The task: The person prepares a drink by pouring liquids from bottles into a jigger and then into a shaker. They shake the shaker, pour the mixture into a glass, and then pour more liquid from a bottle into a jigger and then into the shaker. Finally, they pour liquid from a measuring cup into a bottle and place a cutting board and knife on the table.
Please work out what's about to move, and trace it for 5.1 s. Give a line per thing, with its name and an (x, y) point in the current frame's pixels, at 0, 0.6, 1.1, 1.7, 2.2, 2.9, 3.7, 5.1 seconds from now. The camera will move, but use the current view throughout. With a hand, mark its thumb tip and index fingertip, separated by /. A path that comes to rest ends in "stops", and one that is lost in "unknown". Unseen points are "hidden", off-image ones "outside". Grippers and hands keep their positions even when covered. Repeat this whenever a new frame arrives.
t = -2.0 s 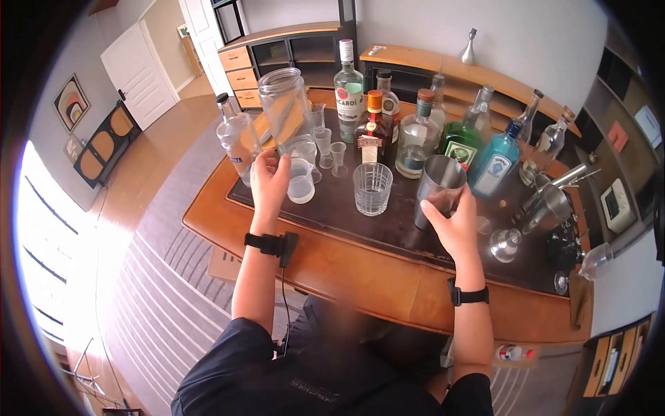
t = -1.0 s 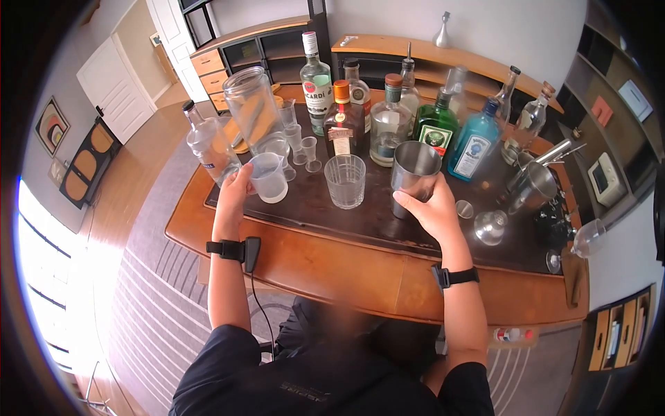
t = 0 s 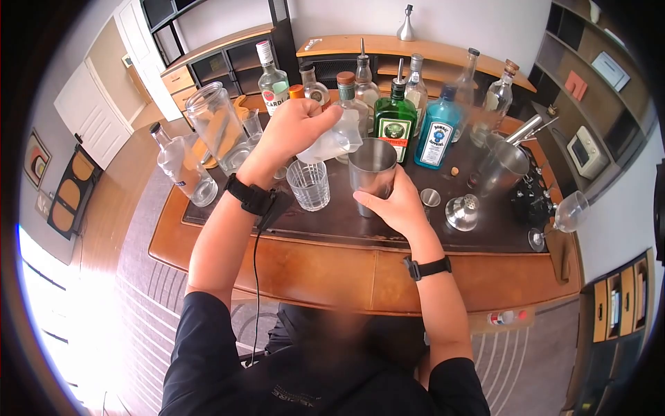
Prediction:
clear plastic measuring cup: (335, 136) (345, 135) (343, 140) (350, 134) (362, 119) (358, 114) (315, 129) (229, 189)
left hand: (338, 110)/(312, 133) (357, 113)/(325, 124) (356, 120)/(319, 128) (368, 115)/(330, 118) (370, 137)/(350, 130) (364, 148)/(343, 145) (296, 132)/(280, 148) (387, 190)/(342, 145)
right hand: (358, 195)/(377, 167) (358, 195)/(378, 164) (358, 195)/(379, 162) (358, 196)/(378, 165) (358, 196)/(377, 164) (358, 197)/(379, 165) (359, 197)/(373, 168) (407, 211)/(426, 174)

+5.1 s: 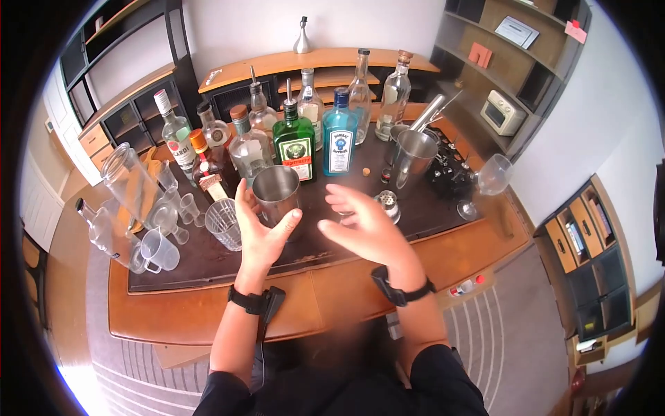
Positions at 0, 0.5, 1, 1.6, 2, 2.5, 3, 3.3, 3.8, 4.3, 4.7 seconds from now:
steel cocktail shaker tin: (276, 196) (281, 194) (284, 197) (285, 196) (285, 197) (285, 196) (285, 196) (285, 196) (283, 198) (289, 194) (291, 195)
long metal bar spoon with fork end: (436, 114) (436, 114) (435, 116) (437, 117) (439, 113) (437, 108) (440, 100) (440, 100) (437, 93) (434, 57) (306, 103)
left hand: (298, 213)/(247, 180) (308, 212)/(277, 183) (310, 217)/(279, 185) stops
right hand: (321, 228)/(332, 187) (460, 97)/(458, 99) (438, 109)/(439, 116) (442, 105)/(441, 112) (444, 102)/(442, 111) (442, 95)/(440, 102) (447, 87)/(443, 92) (446, 85)/(443, 90) (448, 74)/(444, 79) (469, 37)/(462, 42) (307, 86)/(308, 94)

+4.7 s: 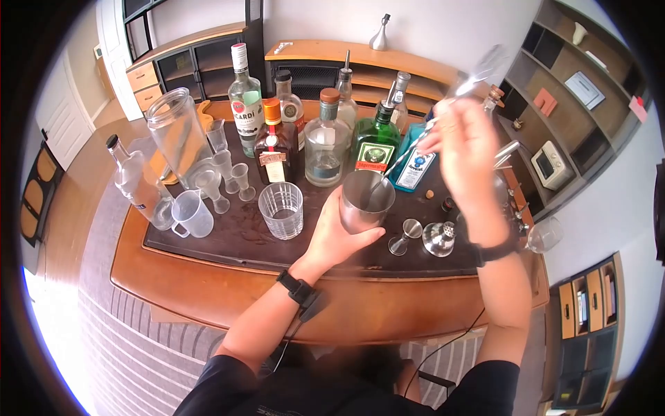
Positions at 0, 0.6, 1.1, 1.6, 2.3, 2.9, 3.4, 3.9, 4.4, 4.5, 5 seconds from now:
long metal bar spoon with fork end: (434, 123) (395, 154) (389, 156) (389, 151) (391, 149) (396, 158) (397, 160) (406, 162) (397, 169) (399, 162) (394, 163)
right hand: (440, 105)/(434, 112) (384, 157)/(392, 166) (372, 152)/(376, 164) (374, 153)/(374, 161) (378, 155)/(392, 162) (369, 158)/(382, 180) (386, 172)/(393, 184) (388, 161)/(412, 171) (376, 151)/(393, 173) (378, 154)/(394, 179) (381, 163)/(392, 176)

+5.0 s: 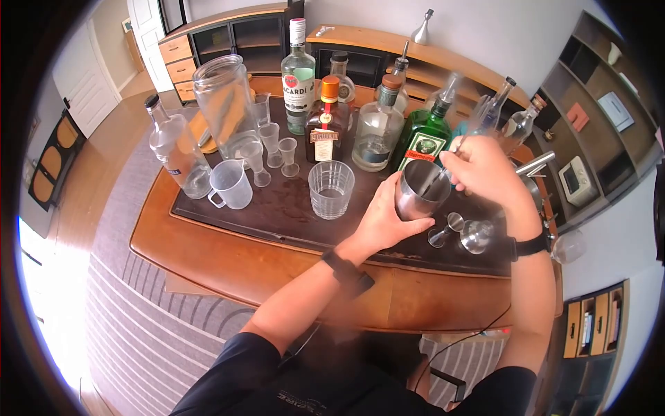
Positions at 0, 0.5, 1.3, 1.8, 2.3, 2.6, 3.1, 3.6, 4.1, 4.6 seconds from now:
long metal bar spoon with fork end: (453, 156) (447, 161) (451, 146) (443, 142) (450, 153) (467, 146) (507, 145) (522, 147) (531, 151) (538, 156)
left hand: (430, 225)/(401, 169) (430, 226)/(401, 170) (430, 225)/(411, 173) (431, 223)/(414, 173) (428, 221)/(409, 173) stops
right hand: (442, 154)/(450, 168) (442, 150)/(454, 168) (438, 148)/(440, 160) (425, 144)/(435, 160) (421, 150)/(430, 174) (453, 141)/(452, 157) (520, 118)/(509, 137) (542, 124)/(526, 134) (551, 131)/(535, 142) (554, 141)/(538, 157)

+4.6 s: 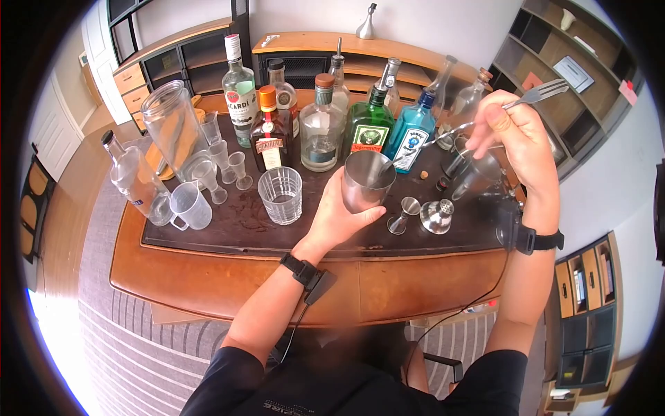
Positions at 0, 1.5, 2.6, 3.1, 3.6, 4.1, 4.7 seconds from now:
long metal bar spoon with fork end: (474, 123) (512, 142) (500, 127) (494, 135) (548, 119) (493, 139) (487, 138)
right hand: (487, 104)/(475, 124) (567, 131)/(547, 137) (543, 106)/(525, 114) (536, 125)/(516, 125) (567, 104)/(557, 112) (505, 116)/(501, 128) (492, 126)/(489, 129)

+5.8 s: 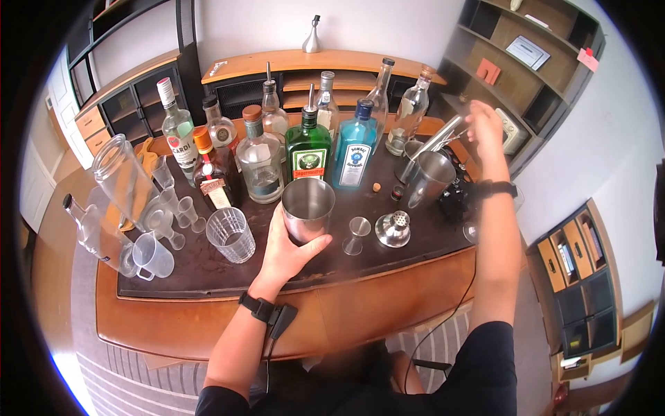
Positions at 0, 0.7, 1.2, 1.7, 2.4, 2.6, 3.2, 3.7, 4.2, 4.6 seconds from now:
steel cocktail shaker tin: (308, 211) (308, 216) (214, 227) (184, 231) (186, 234) (187, 233) (187, 234) (183, 233) (182, 227) (180, 224)
left hand: (329, 239)/(298, 196) (325, 244)/(292, 204) (246, 264)/(209, 215) (196, 257)/(163, 212) (190, 260)/(171, 214) (188, 258)/(169, 213) (189, 259)/(171, 214) (183, 255)/(169, 213) (178, 250)/(168, 207) (175, 246)/(167, 206)
right hand: (473, 104)/(470, 102) (384, 190)/(372, 194) (302, 243)/(310, 254) (310, 260)/(312, 259) stops

